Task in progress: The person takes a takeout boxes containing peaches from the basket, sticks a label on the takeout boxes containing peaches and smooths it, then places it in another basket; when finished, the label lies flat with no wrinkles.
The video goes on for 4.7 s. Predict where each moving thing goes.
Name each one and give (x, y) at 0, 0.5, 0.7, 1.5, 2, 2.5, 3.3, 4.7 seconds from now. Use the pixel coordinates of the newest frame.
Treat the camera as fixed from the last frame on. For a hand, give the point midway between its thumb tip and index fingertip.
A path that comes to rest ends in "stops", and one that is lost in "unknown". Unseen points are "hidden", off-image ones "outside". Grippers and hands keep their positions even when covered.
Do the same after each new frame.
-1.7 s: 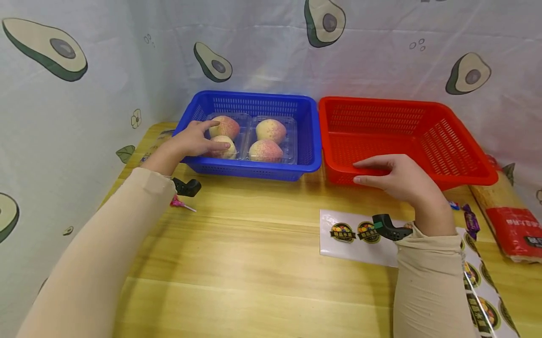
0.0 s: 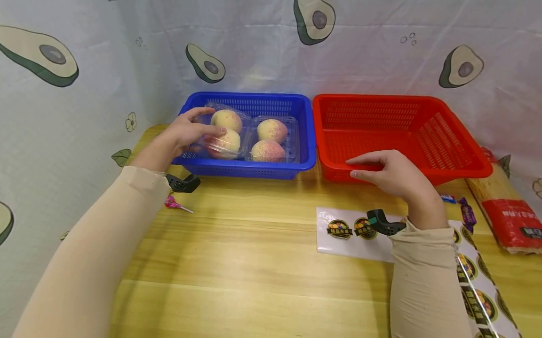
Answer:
clear plastic box of two peaches: (224, 132) (227, 112) (247, 156) (267, 230) (270, 219) (269, 215) stops
left hand: (228, 118) (218, 101) (235, 137) (263, 208) (262, 192) (262, 207) (261, 212) (262, 212)
right hand: (361, 170) (361, 170) (361, 170) (360, 169) (359, 169) (360, 168) (349, 184) (348, 223)

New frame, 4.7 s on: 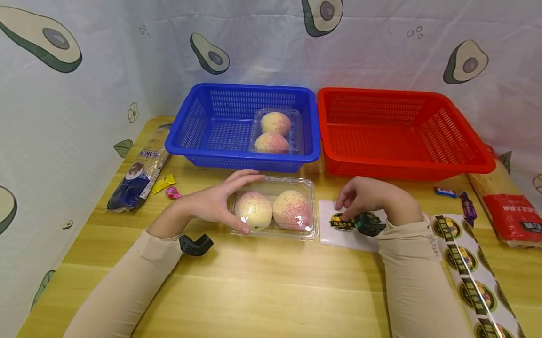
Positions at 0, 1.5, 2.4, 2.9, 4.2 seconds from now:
round black and gold label: (342, 222) (344, 219) (286, 198) (275, 200) (278, 199)
right hand: (351, 217) (355, 213) (299, 195) (290, 196) (278, 204)

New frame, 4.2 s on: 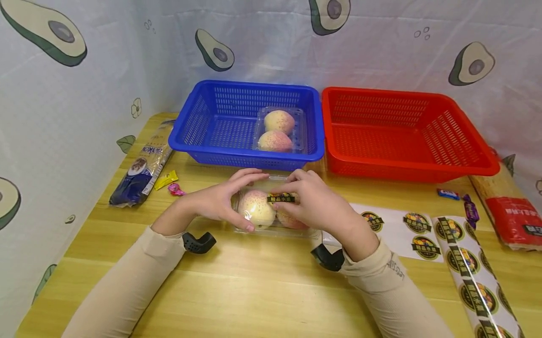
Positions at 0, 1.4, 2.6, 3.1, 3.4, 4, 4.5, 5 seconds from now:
clear plastic box of two peaches: (276, 207) (278, 209) (280, 214) (278, 215) (277, 214) (274, 221) (266, 227) (259, 230)
round black and gold label: (281, 198) (283, 201) (284, 206) (282, 205) (281, 205) (279, 212) (269, 217) (260, 223)
left hand: (270, 201) (272, 204) (273, 208) (267, 202) (245, 168) (193, 126) (201, 133) (203, 135)
right hand: (282, 203) (288, 206) (299, 205) (298, 207) (298, 208) (296, 213) (279, 214) (274, 219)

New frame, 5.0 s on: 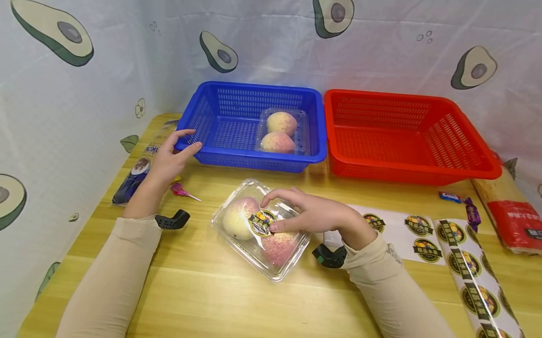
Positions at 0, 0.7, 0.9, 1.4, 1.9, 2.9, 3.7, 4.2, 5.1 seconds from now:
clear plastic box of two peaches: (261, 230) (253, 230) (248, 229) (249, 219) (347, 127) (362, 136) stops
round black and gold label: (263, 223) (251, 226) (246, 223) (247, 211) (350, 111) (361, 129) (365, 134) stops
right hand: (276, 220) (265, 218) (262, 215) (267, 202) (375, 106) (386, 125) (386, 134) (390, 127) (365, 166)

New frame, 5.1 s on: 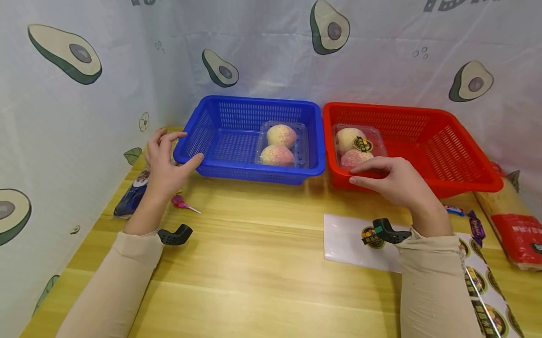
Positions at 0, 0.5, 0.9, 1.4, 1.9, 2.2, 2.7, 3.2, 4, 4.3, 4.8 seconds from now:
clear plastic box of two peaches: (281, 145) (281, 145) (281, 145) (281, 145) (283, 144) (284, 142) (284, 140) (290, 118) (289, 239) (282, 239) (283, 235)
left hand: (203, 145) (252, 129) (273, 118) (271, 136) (279, 137) (281, 136) (290, 123) (285, 92) (293, 209) (288, 211) (283, 206)

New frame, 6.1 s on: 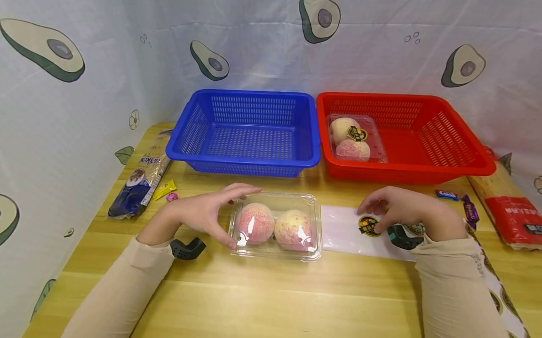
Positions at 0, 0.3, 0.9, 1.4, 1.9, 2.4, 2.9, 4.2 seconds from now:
round black and gold label: (369, 226) (369, 226) (367, 223) (369, 223) (372, 226) (372, 223) (358, 203) (283, 215)
white label backing sheet: (380, 236) (380, 236) (380, 236) (380, 235) (381, 235) (380, 234) (380, 224) (384, 222)
right hand: (376, 225) (377, 227) (378, 226) (379, 226) (383, 223) (388, 222) (377, 209) (297, 215)

